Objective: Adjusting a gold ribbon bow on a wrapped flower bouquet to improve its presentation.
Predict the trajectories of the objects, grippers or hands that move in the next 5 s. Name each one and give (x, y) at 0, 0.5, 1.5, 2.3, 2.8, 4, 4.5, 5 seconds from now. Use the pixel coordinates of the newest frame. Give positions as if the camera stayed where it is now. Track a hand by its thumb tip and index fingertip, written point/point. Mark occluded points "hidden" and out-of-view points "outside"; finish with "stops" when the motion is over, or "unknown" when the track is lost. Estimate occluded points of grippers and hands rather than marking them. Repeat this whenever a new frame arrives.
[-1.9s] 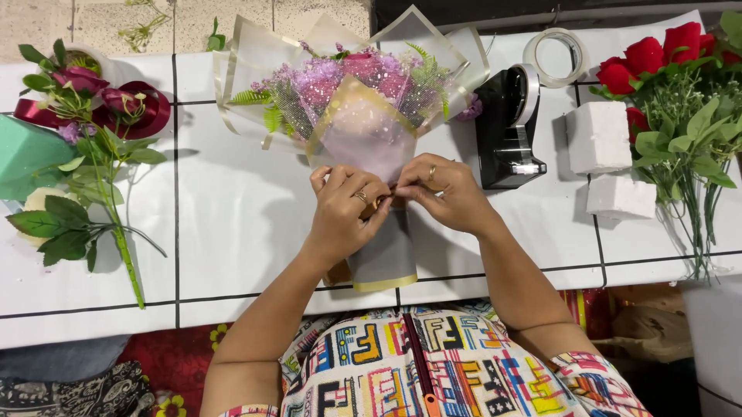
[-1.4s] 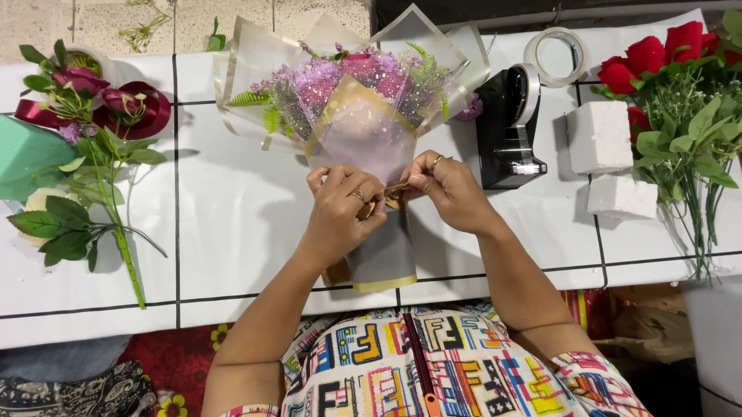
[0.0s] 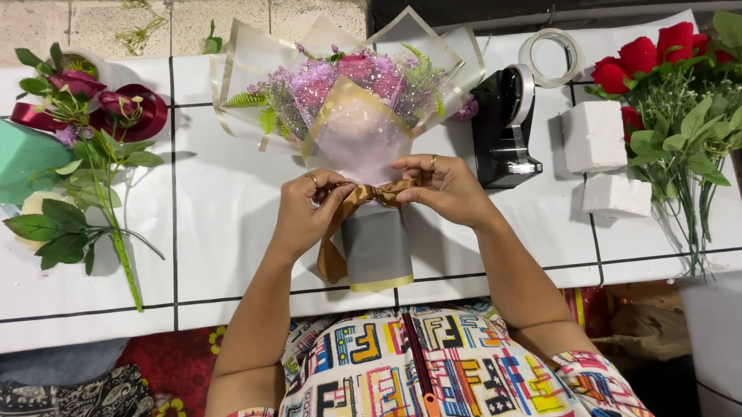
left hand: (349, 183)/(351, 190) (344, 184)/(345, 193) (345, 179)/(343, 190) (353, 198)/(354, 178) (350, 180)/(350, 175) (354, 199)/(354, 196) (367, 214)/(370, 219) (318, 305)/(345, 273)
right hand: (398, 196)/(395, 169) (401, 194)/(400, 188) (378, 196)/(377, 196) (370, 212)/(371, 183) (377, 210)/(367, 178) (395, 170)/(395, 173) (395, 168)/(396, 172) (385, 184)/(392, 188)

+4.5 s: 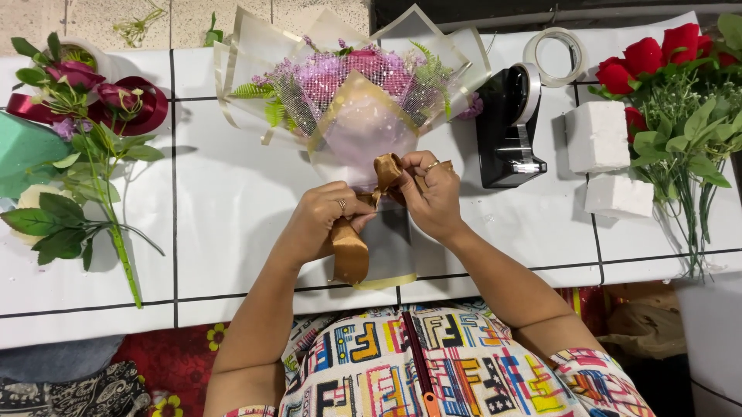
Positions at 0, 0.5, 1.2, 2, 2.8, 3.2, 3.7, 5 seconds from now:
gold satin ribbon: (373, 197) (372, 198) (376, 196) (376, 199) (376, 211) (386, 202) (378, 205) (383, 208)
left hand: (371, 211)/(374, 216) (323, 302)/(348, 270) (353, 192)/(346, 176) (365, 215)/(364, 183) (359, 224)/(365, 228) (372, 210)/(357, 198) (360, 188)/(355, 186) (372, 189)/(377, 190)
right hand: (400, 165)/(400, 169) (390, 181)/(398, 185) (403, 208)/(401, 165) (404, 183)/(414, 188) (375, 207)/(378, 208) (379, 203)/(380, 201) (391, 193)/(407, 203) (401, 177)/(394, 191)

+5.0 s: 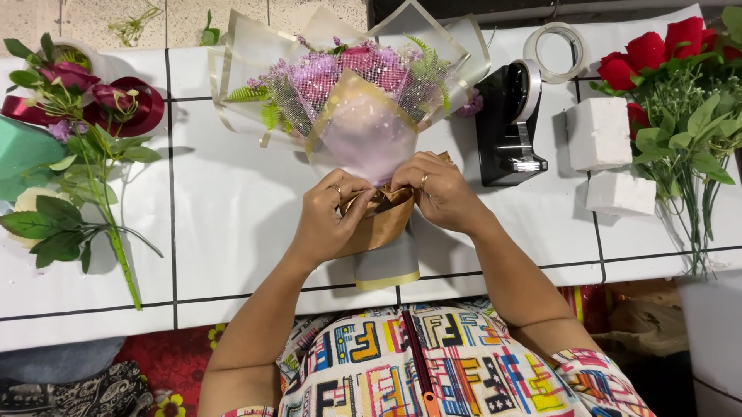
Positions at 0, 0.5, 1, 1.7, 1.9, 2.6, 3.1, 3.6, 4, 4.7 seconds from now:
gold satin ribbon: (381, 208) (380, 207) (378, 209) (372, 209) (368, 206) (372, 191) (376, 191) stops
left hand: (370, 189)/(375, 190) (367, 184)/(369, 187) (371, 192)/(371, 187) (370, 177)/(365, 182) (369, 175)/(364, 180) (364, 170)/(360, 171) (352, 166)/(350, 171) stops
right hand: (399, 177)/(393, 191) (394, 186)/(388, 202) (387, 202)/(383, 203) (381, 198)/(380, 207) (369, 204)/(375, 212) (343, 250)/(340, 231) (395, 205)/(396, 202) (428, 196)/(426, 178) (417, 208)/(417, 185) (407, 185)/(406, 185)

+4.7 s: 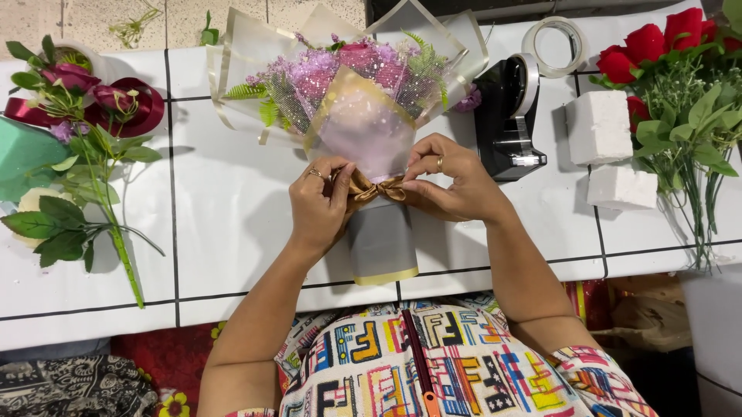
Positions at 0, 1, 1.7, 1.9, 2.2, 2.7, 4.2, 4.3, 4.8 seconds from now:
left hand: (351, 162)/(351, 168) (350, 166)/(349, 170) (349, 168)/(347, 174) (348, 167)/(347, 175) (385, 193)/(367, 163) (388, 184)/(381, 183) (387, 188)/(381, 185) stops
right hand: (406, 182)/(405, 182) (403, 182)/(401, 181) (409, 171)/(410, 181) (407, 167)/(407, 175) (404, 175)/(403, 180) (399, 195)/(403, 191) (410, 189)/(406, 177) (416, 178)/(408, 171) (429, 152)/(440, 117)

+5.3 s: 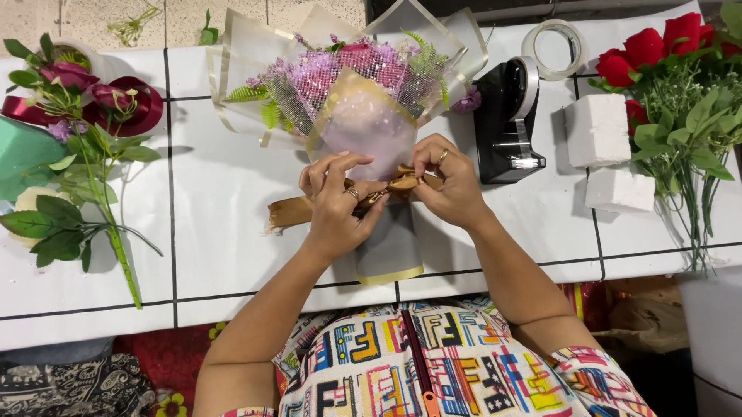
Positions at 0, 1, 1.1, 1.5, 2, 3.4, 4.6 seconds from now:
gold satin ribbon: (388, 188) (388, 190) (388, 190) (387, 190) (380, 194) (376, 189) (373, 196)
left hand: (386, 193)/(382, 188) (383, 193)/(374, 194) (385, 193)/(377, 194) (385, 194)/(380, 193) (351, 181)/(342, 198) (345, 173)/(342, 186) (362, 172)/(355, 187)
right hand: (408, 174)/(417, 178) (402, 186)/(415, 171) (417, 196)/(412, 155) (399, 182)/(403, 177) (411, 163)/(413, 176) (414, 162)/(422, 137) (381, 201)/(383, 199)

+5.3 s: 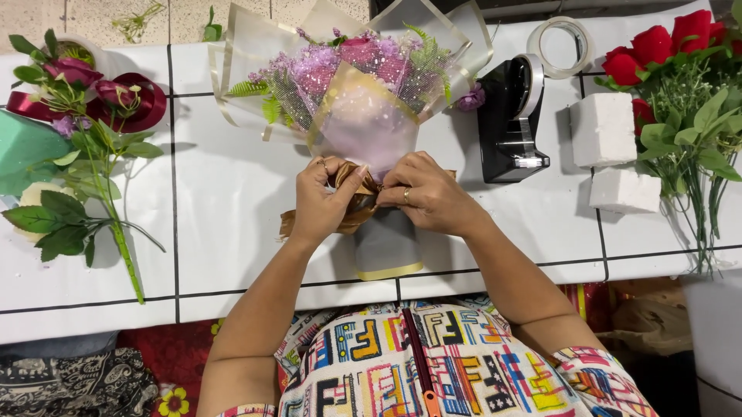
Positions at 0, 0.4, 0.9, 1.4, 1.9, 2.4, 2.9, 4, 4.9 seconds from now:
gold satin ribbon: (369, 193) (367, 191) (368, 191) (368, 193) (372, 192) (381, 187) (380, 187) (379, 189) (391, 185)
left hand: (363, 168)/(355, 186) (366, 176)/(362, 179) (364, 214)/(340, 181) (328, 229)/(330, 243) (341, 214)/(323, 202) (380, 195)/(363, 183) (378, 191)/(363, 187) (359, 178)/(348, 198) (391, 182)/(384, 178)
right hand: (381, 196)/(377, 201) (375, 194)/(372, 191) (381, 201)/(373, 186) (382, 198)/(369, 180) (389, 197)/(377, 180) (418, 156)/(428, 150) (404, 179)/(415, 178) (411, 180)/(422, 186) (443, 193)/(434, 195)

